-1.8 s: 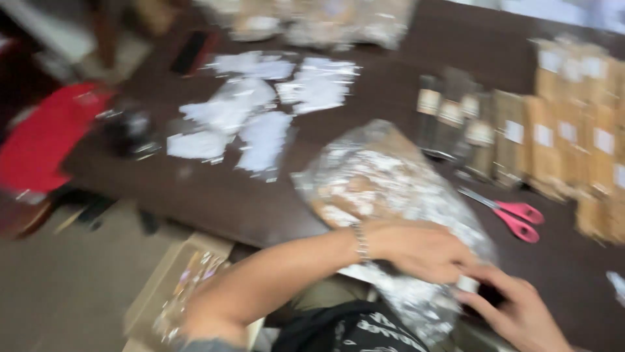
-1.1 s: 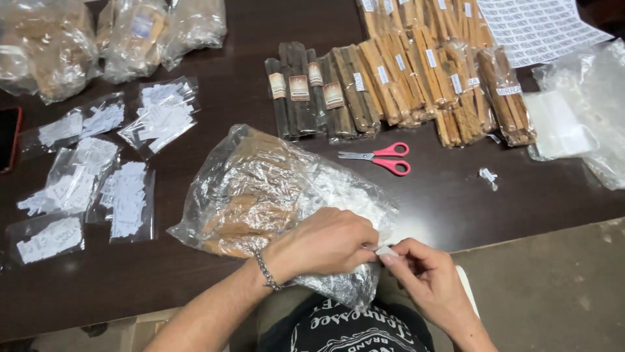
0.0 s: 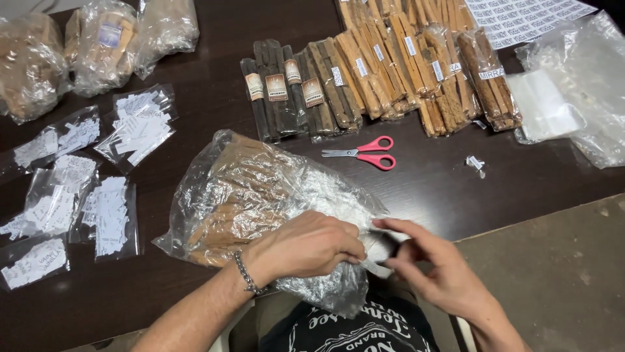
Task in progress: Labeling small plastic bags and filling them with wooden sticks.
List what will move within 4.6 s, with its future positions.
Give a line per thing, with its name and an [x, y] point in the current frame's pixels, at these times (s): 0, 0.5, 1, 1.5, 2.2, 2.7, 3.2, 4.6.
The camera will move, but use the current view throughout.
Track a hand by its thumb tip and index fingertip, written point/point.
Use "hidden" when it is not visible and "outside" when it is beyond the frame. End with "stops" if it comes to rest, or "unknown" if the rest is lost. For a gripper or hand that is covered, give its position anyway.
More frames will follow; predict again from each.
large clear plastic bag: [275, 213] [274, 214] [277, 213] [276, 211] [287, 216] [285, 218] [302, 233] [99, 135]
left hand: [348, 248]/[350, 268] [353, 260]/[346, 261] [358, 270]/[328, 268] [347, 274]/[323, 279] [330, 273]/[323, 275] [372, 320]/[391, 314] [225, 174]/[226, 188] outside/[140, 48]
right hand: [390, 262]/[380, 225] [374, 254]/[358, 248] [361, 258]/[363, 266] [357, 261]/[366, 269] [405, 268]/[380, 234] [356, 297]/[336, 240] [306, 237]/[317, 176] [272, 228]/[288, 137]

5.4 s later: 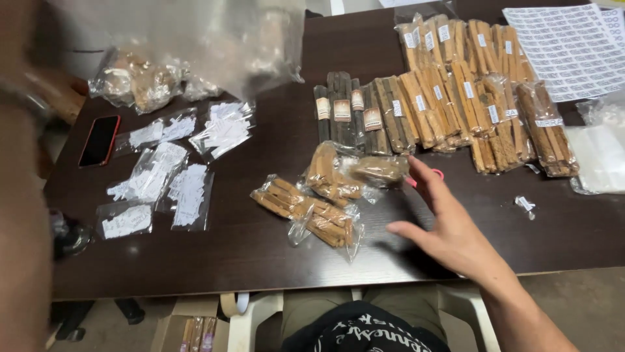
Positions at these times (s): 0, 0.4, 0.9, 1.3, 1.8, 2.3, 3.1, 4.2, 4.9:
large clear plastic bag: [200, 39] [332, 143] [340, 207] [348, 216] [479, 259] [512, 276] [469, 286] [562, 249] outside
left hand: [396, 114]/[347, 146] [395, 265]/[381, 276] [312, 244]/[292, 235] [281, 220]/[259, 187] [371, 243]/[369, 248] [417, 264]/[422, 270] [398, 300]/[391, 307] [392, 304]/[388, 295] [399, 291]/[397, 293]
right hand: [395, 233]/[414, 160] [473, 175]/[405, 169] [395, 196]/[410, 158] [422, 204]/[414, 184] [574, 291]/[583, 274] [605, 325]/[598, 314] [545, 317]/[530, 325] outside outside

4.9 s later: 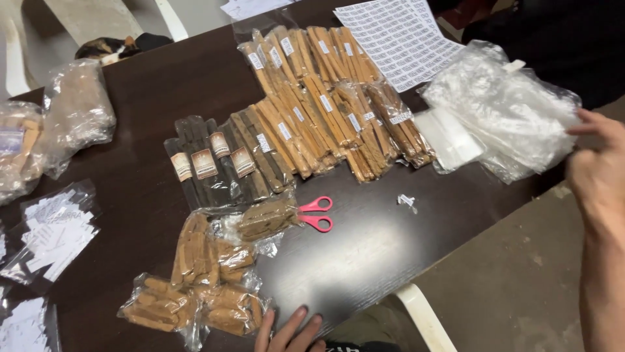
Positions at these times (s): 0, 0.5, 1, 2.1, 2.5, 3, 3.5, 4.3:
small bag of tan sticks with a long flap: [158, 305] [158, 305] [158, 305] [166, 330] [179, 344] [184, 337] outside outside
left hand: [323, 338]/[323, 340] [320, 346]/[320, 346] outside/[207, 315] [102, 310]/[141, 307] [53, 276]/[94, 273] outside outside/[121, 336] outside

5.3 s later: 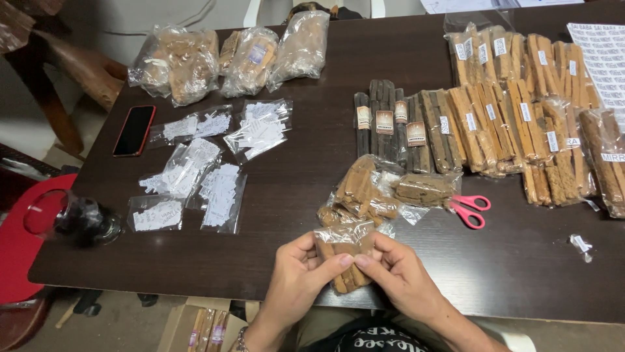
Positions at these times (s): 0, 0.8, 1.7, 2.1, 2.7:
small bag of tan sticks with a long flap: [345, 256] [341, 270] [277, 207] [276, 211] hidden
small bag of tan sticks: [340, 215] [340, 215] [364, 244] [351, 252] [319, 195]
small bag of brown sticks: [356, 182] [356, 182] [359, 176] [339, 189] [301, 144]
small bag of short brown sticks: [383, 204] [383, 204] [383, 204] [361, 215] [322, 165]
small bag of olive-brown sticks: [425, 189] [425, 189] [423, 188] [377, 201] [341, 157]
pink-handled scissors: [458, 205] [458, 205] [458, 205] [432, 221] [437, 203]
left hand: [349, 258]/[344, 251] [327, 282]/[334, 285] [341, 257]/[370, 185] [343, 269]/[340, 211] [312, 213]/[296, 165]
right hand: [356, 259]/[369, 270] [398, 276]/[398, 238] [425, 259]/[445, 177] [375, 293]/[387, 212] [336, 222]/[345, 170]

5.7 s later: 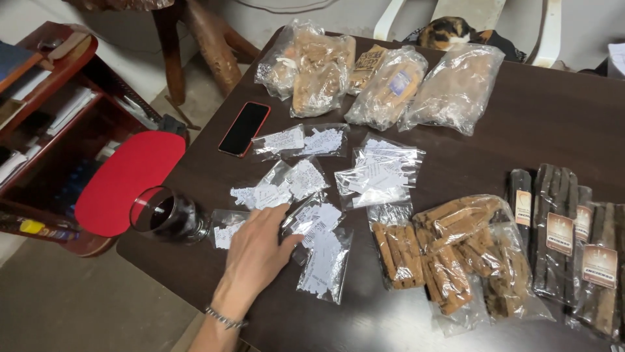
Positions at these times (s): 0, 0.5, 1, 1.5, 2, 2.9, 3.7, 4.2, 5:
small bag of Musk Hindu labels: [311, 223] [299, 196] [416, 307] outside outside outside outside outside outside
left hand: [301, 239]/[286, 210] [293, 216]/[284, 219] [394, 323]/[372, 306] outside outside outside outside outside outside

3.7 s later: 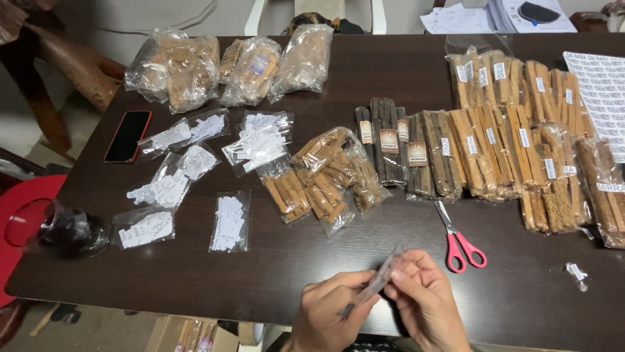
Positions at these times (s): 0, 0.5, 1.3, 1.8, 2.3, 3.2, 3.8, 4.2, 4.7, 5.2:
small bag of tan sticks with a long flap: [286, 194] [286, 194] [286, 194] [286, 194] [286, 194] [286, 194] [286, 194] [286, 194] [290, 154] [300, 154]
small bag of tan sticks: [327, 201] [327, 201] [327, 201] [327, 201] [327, 201] [327, 201] [327, 201] [327, 201] [328, 173] [328, 168]
small bag of brown sticks: [320, 151] [320, 151] [320, 151] [320, 151] [320, 151] [320, 151] [320, 151] [320, 151] [340, 128] [347, 125]
small bag of short brown sticks: [341, 172] [341, 172] [341, 172] [341, 172] [341, 172] [341, 172] [341, 172] [341, 172] [348, 152] [353, 150]
small bag of olive-brown sticks: [367, 183] [367, 183] [367, 183] [367, 183] [367, 183] [367, 183] [367, 183] [367, 183] [367, 168] [371, 168]
small bag of Musk Hindu labels: [376, 282] [380, 279] [377, 286] [371, 279] [368, 279] [366, 289] [370, 311] [397, 295] [435, 313] [415, 299]
left hand: [376, 294]/[358, 304] [358, 286]/[368, 279] [352, 298]/[362, 279] [344, 286]/[354, 274] [359, 288]/[360, 282] [340, 269]/[350, 272] [361, 292]/[351, 311] [357, 269]/[323, 205] [343, 189]/[329, 147] [411, 334]/[382, 239]
right hand: [394, 273]/[401, 266] [401, 281]/[411, 288] [398, 273]/[401, 281] [400, 273]/[400, 283] [379, 290]/[389, 276] [381, 295]/[382, 297] [375, 290]/[387, 232] [424, 311]/[425, 308] [473, 323]/[468, 323] [437, 318]/[446, 320]

